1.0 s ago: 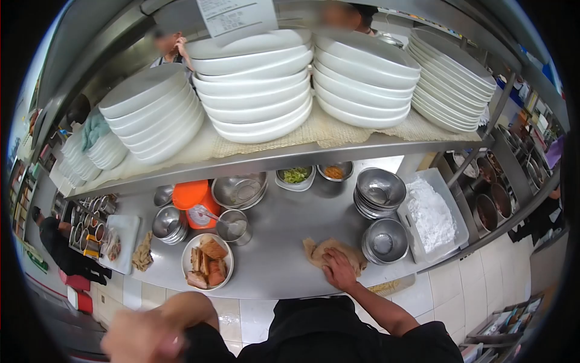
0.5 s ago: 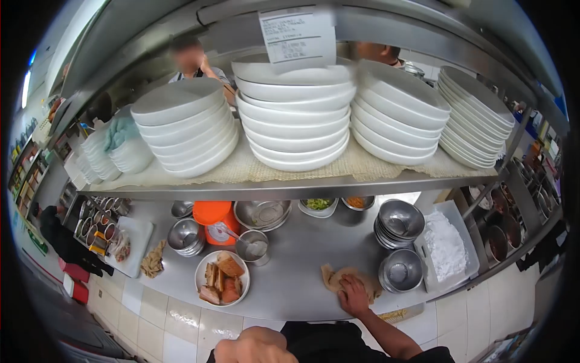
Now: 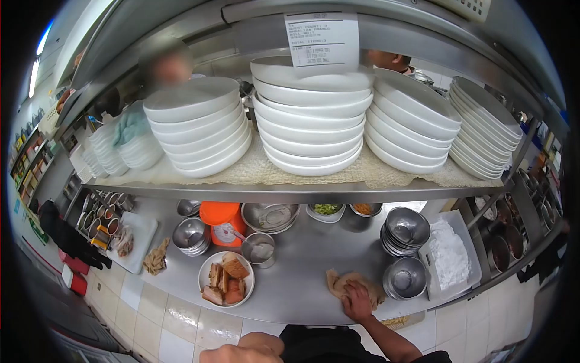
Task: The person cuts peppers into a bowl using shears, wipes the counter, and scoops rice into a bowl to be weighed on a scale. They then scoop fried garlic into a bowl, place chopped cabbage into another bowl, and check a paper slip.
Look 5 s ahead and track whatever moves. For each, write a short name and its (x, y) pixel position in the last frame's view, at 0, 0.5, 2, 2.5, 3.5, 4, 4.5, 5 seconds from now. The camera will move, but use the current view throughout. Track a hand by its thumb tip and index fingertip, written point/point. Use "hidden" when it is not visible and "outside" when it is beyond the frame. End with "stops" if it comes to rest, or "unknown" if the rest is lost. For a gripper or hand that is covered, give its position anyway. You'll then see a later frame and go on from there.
left hand: outside (324, 338)/(340, 329) (327, 355)/(371, 338) (300, 308)/(306, 302) (312, 324)/(312, 320) stops

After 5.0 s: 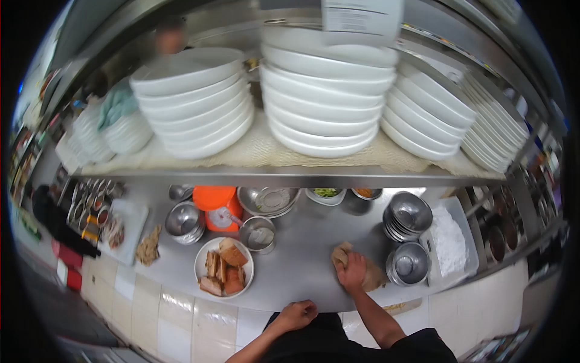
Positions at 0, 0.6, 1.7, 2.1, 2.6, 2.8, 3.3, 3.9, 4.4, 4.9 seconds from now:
brown wiping cloth: (358, 267) (343, 270) stops
stainless steel mixing bowl: (180, 192) (180, 192) (184, 184) (100, 197) (73, 195) (72, 196) (70, 198) (69, 205) (65, 203) (64, 202)
left hand: (316, 310)/(314, 307) (233, 329)/(232, 326) (112, 266)/(114, 266) (83, 216)/(89, 220) (70, 195)/(71, 193) unknown
right hand: (339, 261)/(347, 256) (212, 269)/(211, 253) (180, 200)/(185, 197) (103, 214)/(101, 211) unknown

